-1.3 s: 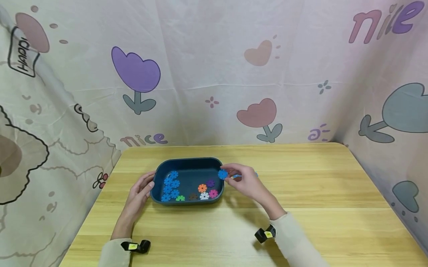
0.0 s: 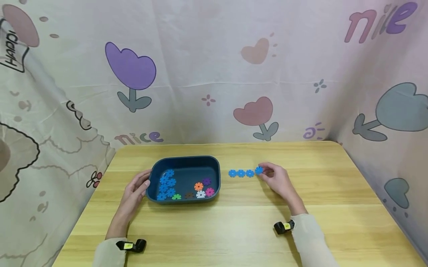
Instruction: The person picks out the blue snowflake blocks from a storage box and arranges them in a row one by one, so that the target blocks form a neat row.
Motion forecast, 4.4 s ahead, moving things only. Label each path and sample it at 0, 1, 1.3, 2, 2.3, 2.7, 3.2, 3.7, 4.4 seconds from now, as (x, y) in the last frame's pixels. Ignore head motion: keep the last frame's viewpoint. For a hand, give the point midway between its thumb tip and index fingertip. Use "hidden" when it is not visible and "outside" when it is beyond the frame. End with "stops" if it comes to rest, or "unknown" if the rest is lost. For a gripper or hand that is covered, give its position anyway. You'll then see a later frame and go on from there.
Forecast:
right hand: (256, 172) (257, 174) (257, 173) (232, 174) (215, 177) (192, 181) (174, 185) (164, 188) (162, 194)

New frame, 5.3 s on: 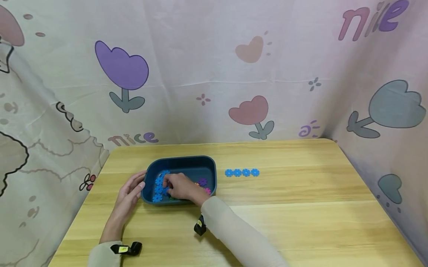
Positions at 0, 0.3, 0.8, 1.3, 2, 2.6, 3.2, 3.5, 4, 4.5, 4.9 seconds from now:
blue snowflake block: (164, 191) (164, 183) (176, 179) (195, 175) (222, 173) (246, 164) (262, 163) (265, 168) (265, 171) stops
right hand: (160, 190) (160, 184) (169, 179) (189, 177) (217, 175) (242, 167) (259, 165) (263, 169) (262, 173) (262, 174) (260, 169)

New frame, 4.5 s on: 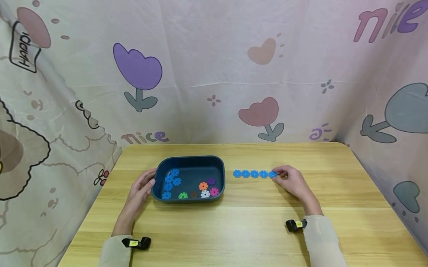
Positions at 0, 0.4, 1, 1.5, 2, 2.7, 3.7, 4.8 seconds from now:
blue snowflake block: (177, 182) (177, 182) (177, 182) (177, 182) (177, 182) (177, 181) (176, 177) (218, 172)
right hand: (271, 176) (269, 171) (242, 173) (210, 183) (181, 179) (170, 181) (172, 175) (212, 173)

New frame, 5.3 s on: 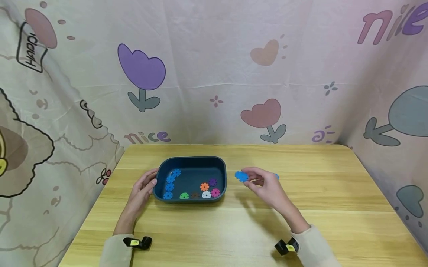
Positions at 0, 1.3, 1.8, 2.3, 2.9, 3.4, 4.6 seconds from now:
blue snowflake block: (243, 177) (286, 176) stops
right hand: (239, 179) (284, 177) (283, 178) (283, 178) (272, 175) (257, 178) (191, 184)

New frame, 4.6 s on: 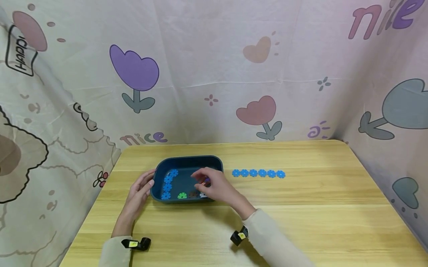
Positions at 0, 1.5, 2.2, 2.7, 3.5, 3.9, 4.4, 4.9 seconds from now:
blue snowflake block: (166, 196) (166, 196) (168, 193) (174, 185) (190, 176) (201, 173) (219, 171) (236, 172)
right hand: (188, 184) (159, 197) (164, 192) (169, 183) (183, 176) (195, 175) (214, 173) (231, 175)

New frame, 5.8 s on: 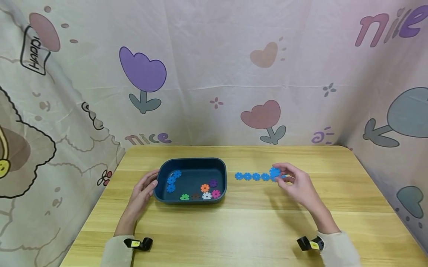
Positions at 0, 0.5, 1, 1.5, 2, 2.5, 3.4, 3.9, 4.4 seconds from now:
blue snowflake block: (275, 172) (292, 172) (295, 177) stops
right hand: (271, 175) (289, 174) (293, 179) (291, 180) (291, 180) (290, 174) (255, 175) (225, 174) (201, 177)

